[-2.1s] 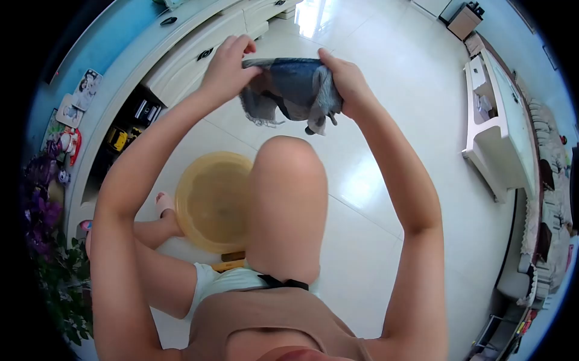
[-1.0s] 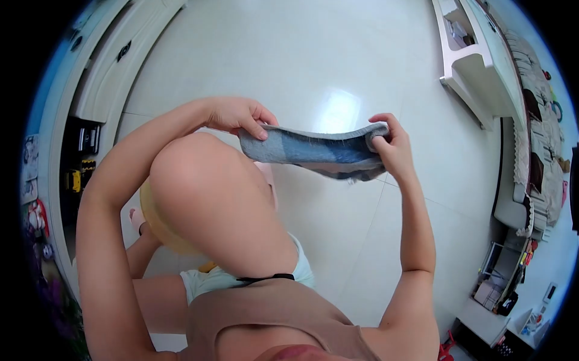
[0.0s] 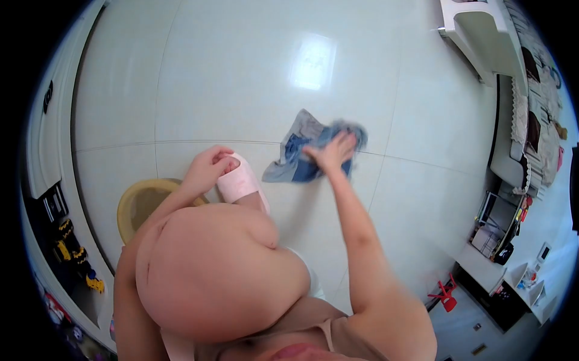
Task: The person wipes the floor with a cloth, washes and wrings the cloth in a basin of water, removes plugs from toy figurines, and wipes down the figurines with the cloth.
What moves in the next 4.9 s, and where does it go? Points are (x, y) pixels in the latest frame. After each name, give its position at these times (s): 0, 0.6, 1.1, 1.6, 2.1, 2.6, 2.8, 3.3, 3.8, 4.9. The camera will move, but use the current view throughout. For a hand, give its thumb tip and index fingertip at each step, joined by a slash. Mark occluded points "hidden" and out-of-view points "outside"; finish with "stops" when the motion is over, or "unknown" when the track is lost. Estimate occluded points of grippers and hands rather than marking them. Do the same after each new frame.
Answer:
blue checkered cloth: (312, 151) (233, 92) (299, 154) (324, 91) (232, 82) (184, 110) (185, 108) (191, 65) (176, 21) outside
left hand: (227, 159)/(232, 153) (209, 138)/(213, 120) (273, 175)/(282, 168) (285, 107)/(294, 101) (200, 134)/(196, 131) (184, 139)/(151, 141) (189, 121)/(151, 125) (193, 61)/(154, 67) (176, 18)/(144, 29) outside
right hand: (304, 149)/(347, 132) (213, 122)/(243, 76) (290, 187)/(333, 176) (321, 75)/(364, 60) (212, 102)/(222, 48) (177, 128)/(203, 84) (183, 112)/(219, 72) (194, 52)/(241, 19) unknown

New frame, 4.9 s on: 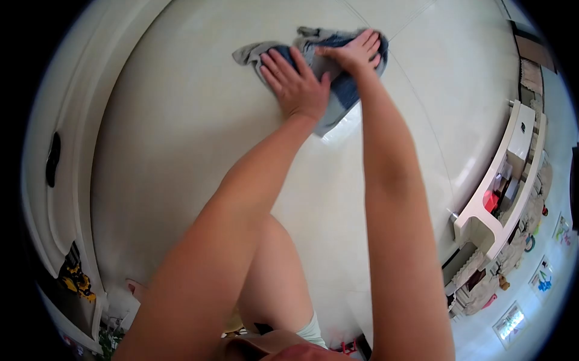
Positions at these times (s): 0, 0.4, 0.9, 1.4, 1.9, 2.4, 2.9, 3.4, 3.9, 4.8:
blue checkered cloth: (321, 74) (342, 48) (183, 123) (183, 199) (204, 62) (121, 182) (152, 222) (151, 226) (144, 210) (120, 261)
left hand: (328, 74)/(292, 48) (343, 68)/(330, 34) (223, 153)/(176, 145) (224, 206)/(186, 213) (227, 91)/(171, 67) (161, 177)/(120, 197) unknown
right hand: (314, 51)/(374, 29) (330, 34)/outside (182, 141)/(160, 89) (181, 215)/(190, 162) (189, 56)/outside (123, 191)/(103, 159) (160, 228)/(138, 196) (157, 230)/(136, 194) (149, 222)/(114, 185) (125, 274)/(116, 247)

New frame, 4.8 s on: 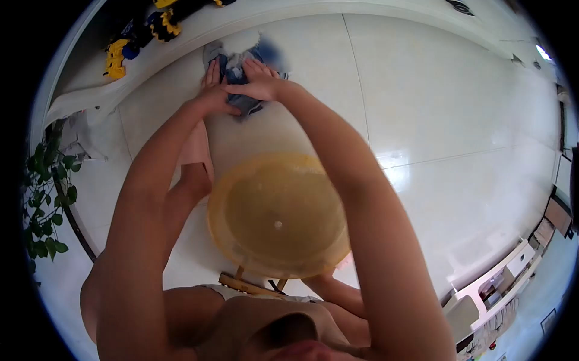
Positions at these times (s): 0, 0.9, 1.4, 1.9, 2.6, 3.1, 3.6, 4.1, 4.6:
blue checkered cloth: (241, 74) (282, 59) (302, 122) (259, 112) (232, 154) (241, 116) (183, 147) (167, 91) (245, 125)
yellow plastic basin: (280, 217) (280, 217) (280, 217) (280, 217) (283, 211) (287, 207) (287, 213) (297, 214) (297, 214)
left hand: (237, 112)/(230, 69) (302, 53)/(292, 28) (294, 136)/(322, 132) (257, 130)/(272, 110) (180, 162)/(190, 135) (266, 132)/(275, 114) (197, 141)/(184, 134) (178, 66)/(169, 68) (253, 147)/(263, 134)

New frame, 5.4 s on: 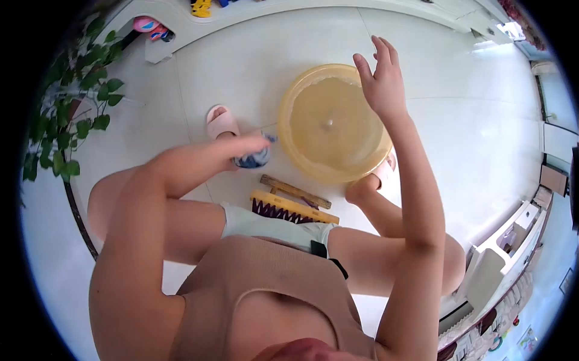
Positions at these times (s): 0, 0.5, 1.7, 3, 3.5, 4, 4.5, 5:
blue checkered cloth: (253, 155) (317, 134) (259, 149) stops
yellow plastic basin: (335, 124) (335, 124) (335, 124) (333, 123) (284, 133) (260, 139) stops
small wooden folding stool: (293, 204) (293, 204) (270, 223) (266, 229) stops
left hand: (271, 145)/(268, 152) (314, 130)/(311, 122) (286, 235)/(274, 239) (282, 109)/(288, 108) (217, 136)/(232, 129) (199, 152)/(207, 151) (201, 147)/(203, 144) (123, 157)/(145, 136)
right hand: (357, 56)/(375, 38) (381, 150)/(396, 100) (363, 176)/(370, 158) (391, 118)/(389, 128) (346, 112)/(344, 123) (309, 111)/(311, 123) (303, 119)/(316, 113) (248, 215)/(251, 198)

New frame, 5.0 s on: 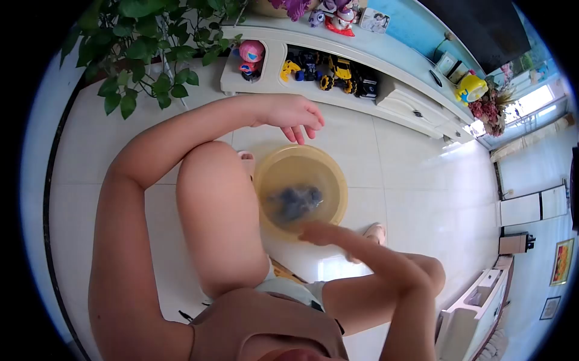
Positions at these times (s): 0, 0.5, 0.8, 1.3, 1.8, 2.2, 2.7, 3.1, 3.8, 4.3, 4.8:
blue checkered cloth: (295, 202) (295, 202) (295, 202) (295, 202) (295, 202) (295, 202) (295, 202) (295, 202) (295, 202) (295, 202) (272, 197)
yellow plastic basin: (299, 192) (299, 192) (299, 192) (299, 192) (299, 192) (299, 192) (299, 192) (298, 192) (269, 196) (263, 196) (263, 196)
small wooden folding stool: (285, 271) (280, 272) (272, 269) (257, 262) (248, 255) (241, 253) stops
left hand: (319, 125)/(321, 128) (262, 275)/(254, 262) (255, 229)/(250, 213) (251, 141)/(255, 135) (201, 194)/(196, 188) (210, 197)/(221, 182) (267, 184)/(268, 172) (262, 162)/(269, 165) (222, 177)/(228, 179) (227, 181)/(219, 182) (251, 205)/(255, 196)
right hand: (298, 240)/(298, 229) (255, 263)/(264, 266) (254, 257)/(271, 271) (224, 267)/(230, 277) (214, 240)/(218, 246) (250, 207)/(251, 207) (345, 197)/(344, 195) (338, 217)/(333, 210) (317, 216)/(313, 210) (314, 206)/(314, 204) (263, 211)/(272, 203)

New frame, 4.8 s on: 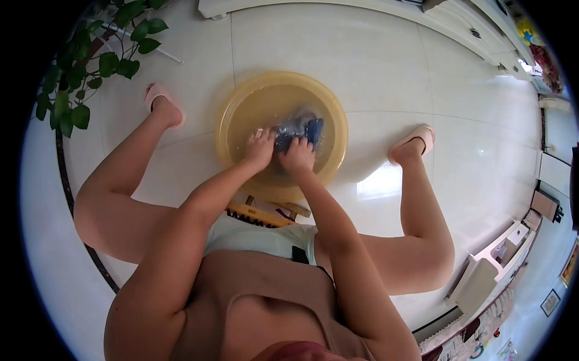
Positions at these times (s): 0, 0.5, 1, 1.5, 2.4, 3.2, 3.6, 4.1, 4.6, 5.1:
blue checkered cloth: (295, 132) (292, 137) (283, 153) (281, 146) (305, 137) (277, 149) (285, 141) (276, 141) (278, 143) (289, 143)
left hand: (270, 148)/(273, 135) (269, 166)/(269, 162) (266, 147)/(263, 141) (270, 129)/(268, 109) (303, 141)/(295, 137) (276, 134)/(279, 122) (300, 144)/(290, 137) (254, 139)/(250, 129) (281, 141)/(291, 117) (316, 149)/(305, 146)
right hand: (285, 154)/(295, 141) (296, 165)/(294, 155) (310, 152)/(309, 146) (299, 130)/(305, 128) (297, 124)/(284, 126) (281, 152)/(283, 156) (292, 136)/(278, 136) (291, 141)/(295, 138) (292, 145)/(294, 150) (308, 131)/(292, 131)

